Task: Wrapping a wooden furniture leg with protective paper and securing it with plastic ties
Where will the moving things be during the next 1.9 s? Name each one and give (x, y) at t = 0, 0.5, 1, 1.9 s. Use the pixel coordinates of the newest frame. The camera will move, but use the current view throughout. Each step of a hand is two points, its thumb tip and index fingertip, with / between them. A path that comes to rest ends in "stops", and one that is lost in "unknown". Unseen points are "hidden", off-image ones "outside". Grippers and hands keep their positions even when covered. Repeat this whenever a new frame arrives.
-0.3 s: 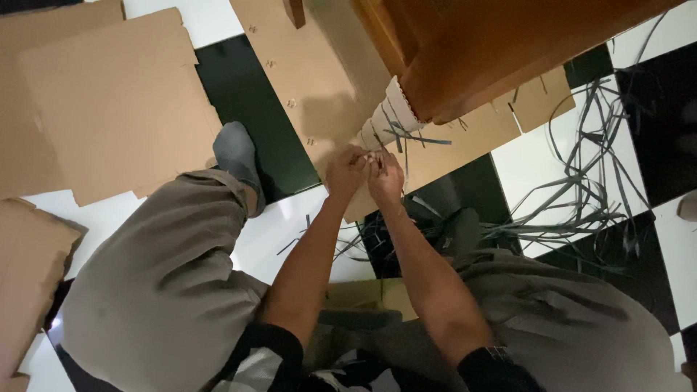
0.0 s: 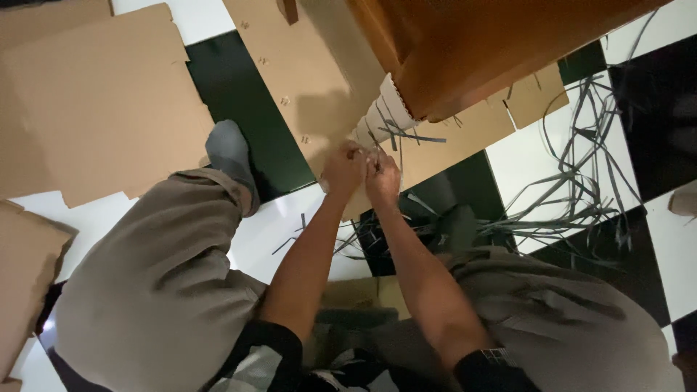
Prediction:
right hand: (370, 158)/(373, 158) (371, 160)/(373, 169) (371, 162)/(371, 170) (368, 163)/(367, 172)

